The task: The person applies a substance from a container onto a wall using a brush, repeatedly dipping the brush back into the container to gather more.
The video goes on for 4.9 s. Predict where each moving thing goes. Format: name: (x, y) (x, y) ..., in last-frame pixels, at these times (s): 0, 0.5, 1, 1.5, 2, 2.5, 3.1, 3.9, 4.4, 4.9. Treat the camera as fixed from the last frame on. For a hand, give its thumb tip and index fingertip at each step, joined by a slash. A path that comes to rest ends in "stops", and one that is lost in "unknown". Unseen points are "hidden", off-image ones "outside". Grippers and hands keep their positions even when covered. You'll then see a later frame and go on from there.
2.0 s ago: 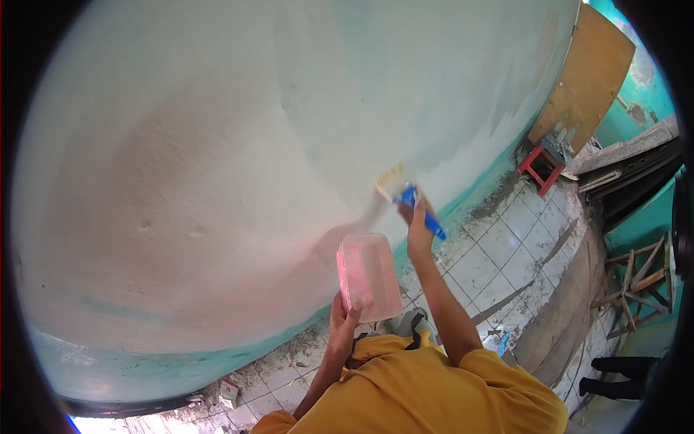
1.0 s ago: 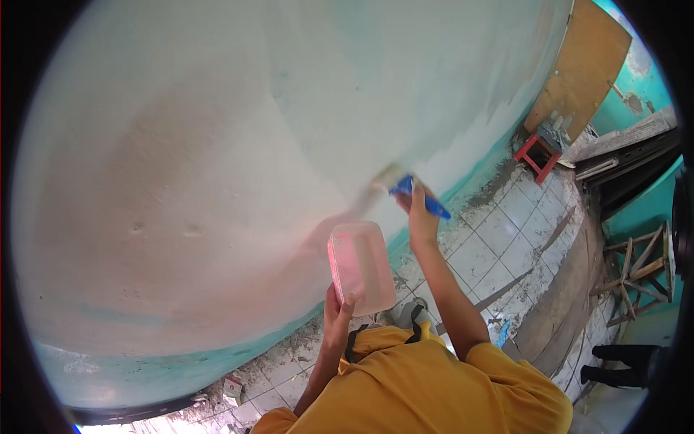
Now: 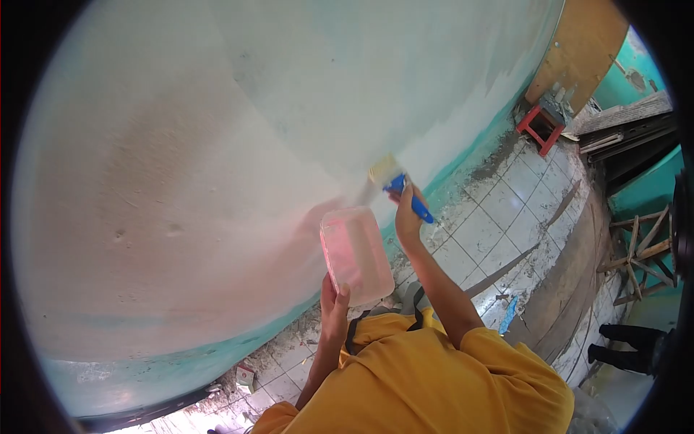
blue-handled paintbrush: (396, 183) (400, 137) (402, 187) (382, 245) (411, 229) (441, 208) (435, 164) (429, 155) (429, 147) (415, 171)
pink plastic container: (357, 256) (358, 255) (358, 253) (360, 255) (369, 256) (386, 252) (398, 249) (376, 284) (382, 282) (386, 281)
left hand: (343, 287)/(341, 266) (346, 286)/(341, 265) (351, 283)/(340, 262) (365, 284)/(342, 267) (368, 282)/(352, 266) (387, 278)/(367, 262) (402, 275)/(381, 265) (372, 312)/(358, 295) (377, 309)/(365, 295) (383, 307)/(370, 293)
right hand: (409, 183)/(403, 174) (421, 139)/(405, 130) (419, 187)/(408, 184) (384, 229)/(394, 242) (420, 214)/(419, 226) (453, 190)/(444, 199) (453, 168)/(441, 162) (446, 162)/(436, 153) (446, 152)/(434, 145) (429, 173)/(419, 168)

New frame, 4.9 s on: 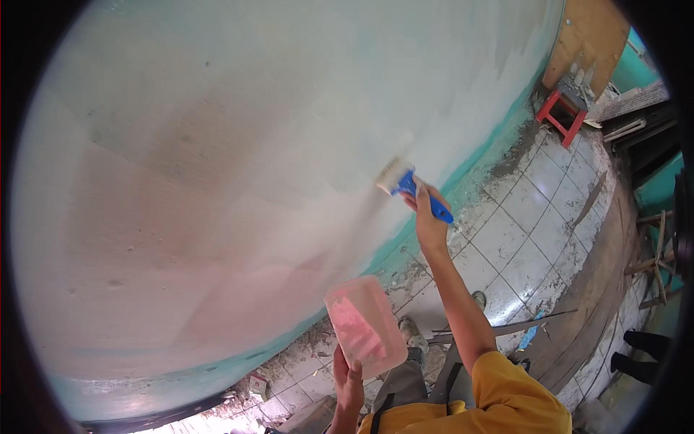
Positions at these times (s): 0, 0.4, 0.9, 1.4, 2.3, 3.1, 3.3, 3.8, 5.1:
blue-handled paintbrush: (407, 183) (408, 209) (424, 158) (434, 147) (434, 185) (438, 165) (449, 126) (443, 144) (449, 114)
pink plastic container: (365, 327) (367, 327) (383, 320) (396, 319) (399, 317) (395, 311) stops
left hand: (355, 362)/(350, 336) (358, 366)/(350, 338) (372, 359)/(366, 329) (390, 356)/(380, 331) (393, 354)/(382, 329) (389, 348)/(380, 322) stops
right hand: (423, 186)/(413, 179) (420, 210)/(413, 205) (448, 163)/(434, 152) (455, 152)/(442, 143) (447, 186)/(438, 182) (452, 163)/(442, 162) (472, 135)/(456, 128) (460, 144)/(448, 142) (472, 123)/(457, 115)

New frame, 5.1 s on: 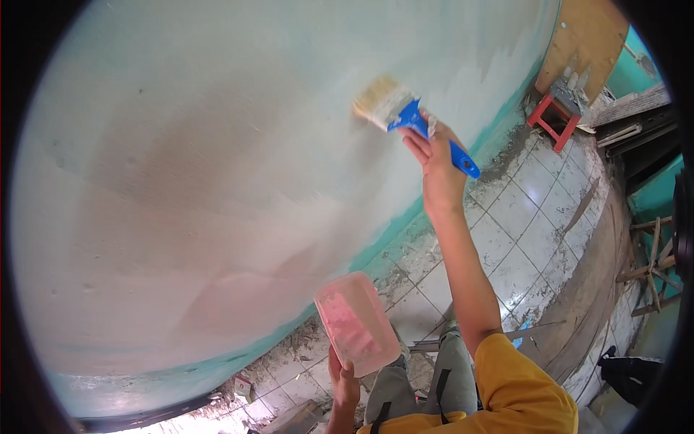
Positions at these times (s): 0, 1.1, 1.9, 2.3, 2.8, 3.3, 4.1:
blue-handled paintbrush: (409, 117) (396, 223) (376, 208) (380, 229) (350, 207) (349, 254) (362, 355)
pink plastic container: (357, 324) (348, 331) (336, 336) (334, 336) (316, 341) (291, 336) (322, 343)
left hand: (346, 363)/(344, 332) (338, 367)/(335, 342) (324, 368)/(327, 344) (322, 374)/(323, 343) (302, 379)/(306, 347) (283, 371)/(282, 340) (319, 379)/(308, 342)
right hand: (433, 126)/(419, 119) (404, 222)/(398, 220) (392, 213)/(385, 206) (391, 230)/(386, 225) (372, 214)/(362, 203) (376, 247)/(362, 248) (378, 338)/(389, 349)

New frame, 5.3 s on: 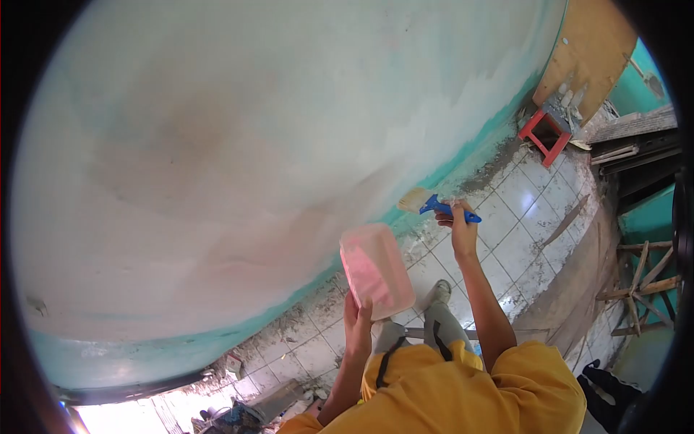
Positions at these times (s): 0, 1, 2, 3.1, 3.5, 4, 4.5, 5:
blue-handled paintbrush: (433, 204) (381, 160) (388, 204) (378, 193) (373, 190) (382, 211) (381, 213) (377, 158)
pink plastic container: (376, 271) (340, 297) (342, 293) (339, 294) (338, 298) (342, 296) (347, 296) (347, 290)
left hand: (366, 300)/(361, 283) (330, 323)/(329, 307) (333, 316)/(332, 303) (330, 318)/(330, 303) (328, 321)/(329, 307) (332, 318)/(331, 304) (336, 318)/(336, 305) (337, 315)/(336, 299)
right hand: (452, 199)/(443, 203) (403, 170)/(393, 163) (400, 205)/(395, 202) (393, 201)/(387, 195) (388, 197)/(382, 192) (391, 214)/(386, 211) (392, 215)/(387, 212) (399, 169)/(389, 162)

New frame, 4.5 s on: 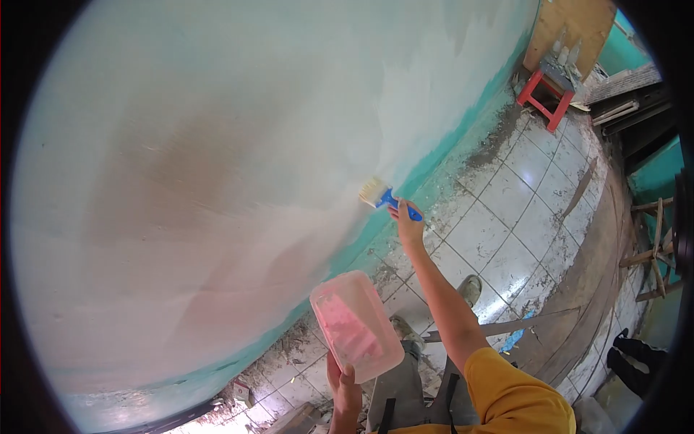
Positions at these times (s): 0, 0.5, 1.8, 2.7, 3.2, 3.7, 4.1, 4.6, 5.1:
blue-handled paintbrush: (387, 199) (378, 94) (219, 11) (215, 106) (163, 175) (318, 243) (308, 292) (371, 396) (522, 311)
pink plastic container: (357, 325) (356, 319) (290, 337) (255, 363) (242, 370) (253, 370) (250, 368) (318, 379) (467, 317)
left hand: (346, 366)/(342, 338) (346, 363)/(342, 332) (278, 382)/(281, 345) (247, 406)/(253, 366) (236, 411)/(242, 374) (246, 410)/(251, 376) (249, 405)/(247, 371) (329, 427)/(297, 372) (479, 367)/(426, 330)
right hand: (402, 198)/(394, 195) (419, 105)/(399, 100) outside (259, 114)/(251, 108) (178, 176)/(187, 170) (332, 245)/(328, 240) (337, 293)/(341, 293) (385, 378)/(407, 381) (525, 274)/(537, 280)

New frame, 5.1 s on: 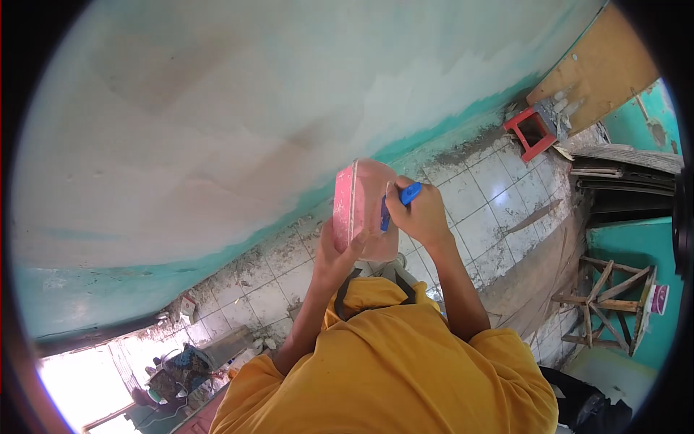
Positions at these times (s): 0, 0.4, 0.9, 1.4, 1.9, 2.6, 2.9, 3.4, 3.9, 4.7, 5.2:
blue-handled paintbrush: (388, 209) (428, 179) (418, 149) (444, 133) (399, 118) (399, 83) (388, 131) (387, 104) (386, 88) (387, 90) (376, 120)
pink plastic container: (364, 210) (386, 192) (364, 161) (377, 161) (349, 179) (332, 196) (340, 202) (337, 208) (333, 215) (333, 216) (331, 220)
left hand: (363, 233)/(344, 217) (383, 211)/(366, 201) (358, 178)/(344, 168) (376, 179)/(356, 167) (345, 193)/(332, 184) (321, 211)/(316, 206) (332, 217)/(325, 212) (328, 224)/(322, 218) (324, 231)/(319, 225) (323, 237)/(318, 228) (323, 238)/(317, 230)
right hand: (390, 189)/(400, 198) (442, 161)/(446, 177) (439, 134)/(431, 144) (464, 124)/(455, 134) (414, 127)/(408, 125) (416, 94)/(408, 90) (400, 137)/(393, 134) (403, 116)/(395, 110) (404, 98)/(395, 93) (404, 104)/(394, 97) (389, 127)/(383, 125)

